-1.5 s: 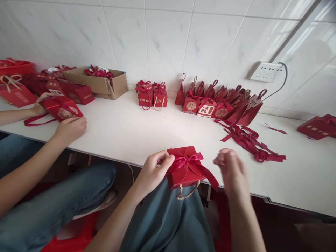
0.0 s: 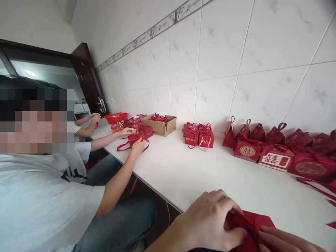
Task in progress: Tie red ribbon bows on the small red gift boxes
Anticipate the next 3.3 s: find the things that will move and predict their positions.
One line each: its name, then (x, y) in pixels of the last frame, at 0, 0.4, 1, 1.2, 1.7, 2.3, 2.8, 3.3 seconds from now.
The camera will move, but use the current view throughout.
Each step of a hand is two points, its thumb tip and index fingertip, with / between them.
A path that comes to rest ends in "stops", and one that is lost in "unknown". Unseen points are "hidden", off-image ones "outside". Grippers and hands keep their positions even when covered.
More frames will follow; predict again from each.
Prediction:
red gift box with ribbon bow: (253, 231) (255, 246) (260, 245) (259, 242) (257, 242) (259, 244) stops
left hand: (247, 237)/(244, 217) (242, 221)/(247, 224) (243, 211)/(230, 222) (243, 211)/(230, 218) (235, 213)/(229, 230) (235, 210)/(225, 228) (225, 208)/(223, 222) (237, 216)/(232, 219)

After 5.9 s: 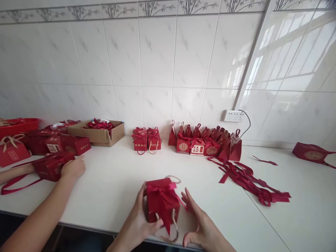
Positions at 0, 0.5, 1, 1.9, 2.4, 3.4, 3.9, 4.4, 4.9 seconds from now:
red gift box with ribbon bow: (154, 141) (154, 141) (154, 141) (178, 211) (186, 206) (190, 213) (188, 212) (188, 210) (187, 207)
right hand: (182, 238)/(184, 189) (187, 212)/(182, 215) (186, 220)/(179, 217) (189, 216)/(191, 190) (211, 201)/(205, 193) (209, 222)/(219, 236) (209, 222)/(218, 241) (261, 197)/(273, 209) (270, 196)/(278, 207)

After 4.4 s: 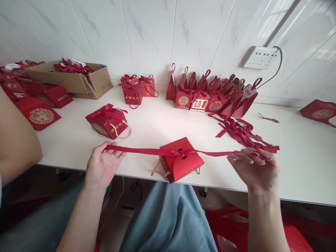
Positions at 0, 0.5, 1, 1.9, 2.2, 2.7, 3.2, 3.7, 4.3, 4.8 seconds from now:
red gift box with ribbon bow: (180, 159) (179, 162) (189, 180) (172, 148) (174, 161) (174, 159) (174, 162) (176, 163) (174, 167) (173, 166)
right hand: (258, 151)/(265, 161) (278, 153)/(280, 162) (268, 23)/(211, 49) (185, 143)/(188, 150) (186, 159)/(190, 165) (191, 154)/(197, 166) (192, 161)/(197, 167) (195, 164)/(201, 171) (178, 151)/(174, 153) (180, 151)/(172, 151)

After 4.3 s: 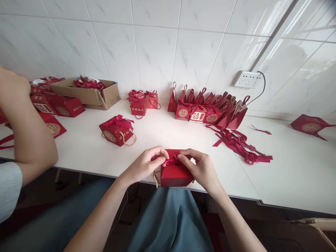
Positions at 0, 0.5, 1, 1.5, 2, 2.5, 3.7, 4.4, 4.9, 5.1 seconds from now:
left hand: (166, 158)/(167, 162) (162, 158)/(166, 160) (173, 154)/(175, 160) (171, 152)/(175, 156) (181, 146)/(182, 147) (174, 152)/(174, 153) (175, 151)/(179, 161) (174, 153)/(175, 157) (172, 159)/(172, 163) (171, 161)/(172, 164)
right hand: (179, 155)/(176, 157) (181, 155)/(174, 155) (178, 155)/(179, 156) (179, 154)/(176, 153) (180, 158)/(175, 159) (178, 155)/(179, 155) (184, 160)/(180, 159) (186, 161)/(180, 162) (191, 166)/(183, 163) (195, 168)/(184, 163)

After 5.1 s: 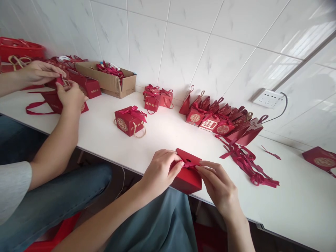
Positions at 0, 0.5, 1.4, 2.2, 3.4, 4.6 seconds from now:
red gift box with ribbon bow: (186, 173) (187, 174) (187, 175) (188, 175) (187, 175) (174, 171)
left hand: (181, 162)/(181, 165) (180, 163)/(179, 168) (182, 165)/(179, 171) (182, 166)/(189, 162) (179, 159)/(176, 168) (163, 161)/(167, 162)
right hand: (204, 174)/(194, 167) (208, 176)/(204, 171) (187, 153)/(188, 159) (196, 172)/(196, 174) (202, 169)/(203, 181) (186, 167)/(191, 177)

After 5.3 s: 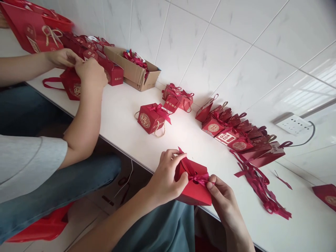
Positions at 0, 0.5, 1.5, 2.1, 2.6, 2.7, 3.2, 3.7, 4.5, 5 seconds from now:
red gift box with ribbon bow: (193, 183) (197, 187) (198, 182) (197, 183) (203, 183) (203, 183) (200, 184) stops
left hand: (184, 172)/(190, 155) (189, 174)/(193, 149) (202, 164)/(196, 152) (201, 166)/(199, 153) (190, 161)/(179, 170) (197, 167)/(182, 177) (198, 172)/(191, 174) (200, 173)/(195, 178) (197, 171)/(188, 177) (198, 170)/(184, 177)
right hand: (208, 181)/(210, 192) (211, 182)/(213, 193) (222, 169)/(216, 167) (204, 157)/(200, 155) (237, 183)/(227, 200) (231, 186)/(225, 205) (219, 186)/(213, 189) (222, 178)/(217, 194) (217, 177)/(221, 198) (225, 186)/(221, 202)

